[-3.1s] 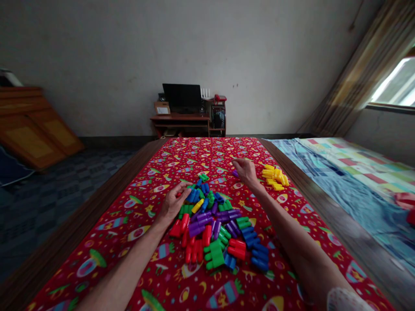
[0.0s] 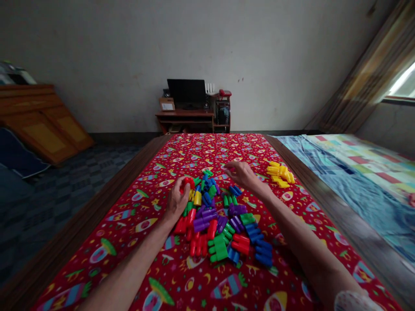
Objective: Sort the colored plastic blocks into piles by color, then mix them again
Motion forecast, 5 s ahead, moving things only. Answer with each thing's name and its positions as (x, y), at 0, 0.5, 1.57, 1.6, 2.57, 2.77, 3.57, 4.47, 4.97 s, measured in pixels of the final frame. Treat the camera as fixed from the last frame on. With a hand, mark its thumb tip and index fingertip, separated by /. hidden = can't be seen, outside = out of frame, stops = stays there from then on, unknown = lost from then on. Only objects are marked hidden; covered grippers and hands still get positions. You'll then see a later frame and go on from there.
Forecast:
purple plastic block: (208, 213) (211, 183) hidden hidden hidden hidden hidden hidden hidden
purple plastic block: hidden hidden (202, 188) (201, 186) (246, 160) (249, 167) hidden hidden hidden
yellow plastic block: (198, 198) (198, 198) (198, 198) (198, 198) (198, 198) (198, 198) (218, 170) hidden hidden
yellow plastic block: (191, 195) (191, 195) (191, 195) (191, 195) (191, 195) (191, 195) (191, 195) (191, 185) (227, 169)
left hand: (189, 184)/(189, 180) (189, 184)/(189, 179) (198, 186)/(199, 189) (196, 185)/(197, 187) (188, 181)/(193, 177) (190, 182)/(193, 176) (195, 187)/(196, 178) (192, 186)/(187, 173) (197, 184)/(196, 175)
right hand: (227, 174)/(224, 172) (220, 188)/(215, 186) (213, 192)/(207, 187) (217, 188)/(211, 184) (246, 160)/(247, 160) (251, 166)/(250, 166) (223, 170)/(220, 168) (258, 149)/(257, 156) (232, 169)/(228, 169)

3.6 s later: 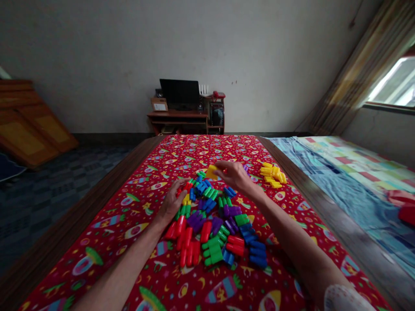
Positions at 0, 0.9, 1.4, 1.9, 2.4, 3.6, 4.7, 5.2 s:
yellow plastic block: (186, 199) (184, 188) (221, 171) (270, 167) hidden hidden hidden hidden
purple plastic block: (196, 222) (196, 222) (196, 222) (196, 222) (196, 222) (196, 222) (198, 191) (233, 169)
left hand: (188, 190)/(190, 181) (185, 189)/(181, 176) (190, 187)/(189, 178) (168, 186)/(170, 180) (168, 188)/(173, 182) (192, 195)/(197, 198) (191, 194)/(197, 186) (188, 192)/(195, 185)
right hand: (217, 171)/(214, 170) (252, 151)/(250, 158) (226, 171)/(222, 171) (275, 172)/(273, 170) (216, 175)/(214, 171) (225, 171)/(222, 173) (199, 195)/(196, 194) (227, 170)/(224, 167)

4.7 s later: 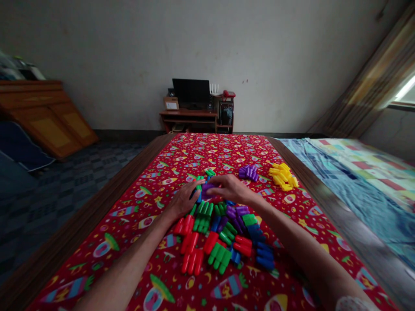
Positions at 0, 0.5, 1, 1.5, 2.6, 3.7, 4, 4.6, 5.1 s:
purple plastic block: (208, 188) (242, 169) hidden hidden hidden hidden hidden hidden hidden
purple plastic block: hidden hidden (207, 209) (229, 169) hidden hidden hidden hidden hidden
left hand: (200, 191)/(206, 183) (197, 188)/(204, 182) (190, 187)/(199, 182) stops
right hand: (208, 192)/(205, 190) (236, 169)/(232, 166) (213, 213)/(200, 209) (229, 175)/(226, 168) (228, 219)/(226, 210) (228, 180)/(224, 182) (233, 180)/(228, 183) (217, 237)/(210, 228) (213, 218)/(201, 221)

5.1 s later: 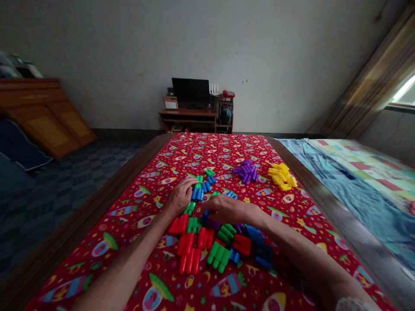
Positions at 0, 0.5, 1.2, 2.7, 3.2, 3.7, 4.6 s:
purple plastic block: (213, 224) (246, 165) hidden hidden hidden hidden hidden
purple plastic block: (240, 229) (240, 229) (240, 229) (235, 199) (246, 164) hidden hidden
bunch of red, green and blue blocks: hidden hidden hidden (215, 225) (215, 225) (214, 225) (197, 214)
left hand: (190, 187)/(200, 183) (190, 187)/(201, 183) (190, 187)/(200, 183) (190, 187)/(201, 184) (190, 187)/(200, 182) (184, 179)/(186, 171) (182, 177)/(188, 170)
right hand: (212, 217)/(200, 220) (249, 164)/(246, 163) (238, 210)/(237, 206) (238, 207)/(233, 205) (250, 160)/(247, 161) (261, 275)/(251, 229) (201, 169)/(198, 178)

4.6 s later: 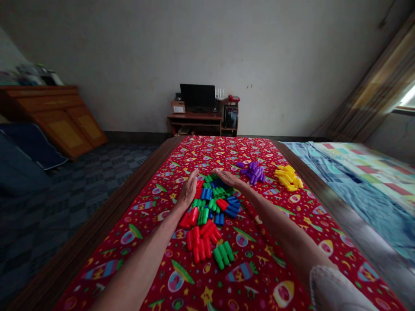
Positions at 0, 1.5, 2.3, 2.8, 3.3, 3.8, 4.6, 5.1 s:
blue plastic block: (233, 202) (258, 192) (308, 205) stops
blue plastic block: (231, 211) (231, 211) (240, 204) (239, 205) (290, 197) (300, 204) stops
blue plastic block: hidden hidden hidden hidden hidden (221, 186) (289, 198) (282, 198)
left hand: (195, 176)/(200, 169) (208, 182)/(211, 185) stops
right hand: (212, 168)/(208, 177) (258, 194)/(252, 182) (242, 214)/(236, 203) (234, 210)/(234, 196) (290, 194)/(286, 194) (242, 187)/(239, 188) (295, 198)/(292, 195) (228, 183)/(230, 185)

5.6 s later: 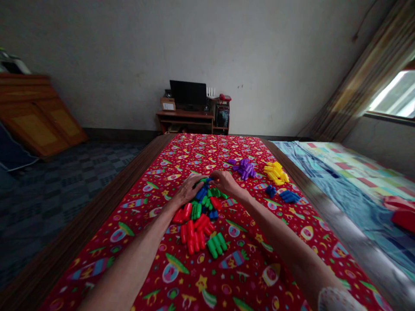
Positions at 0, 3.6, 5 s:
right hand: (211, 182)/(209, 181) (279, 177)/(280, 169) (199, 194)/(197, 188)

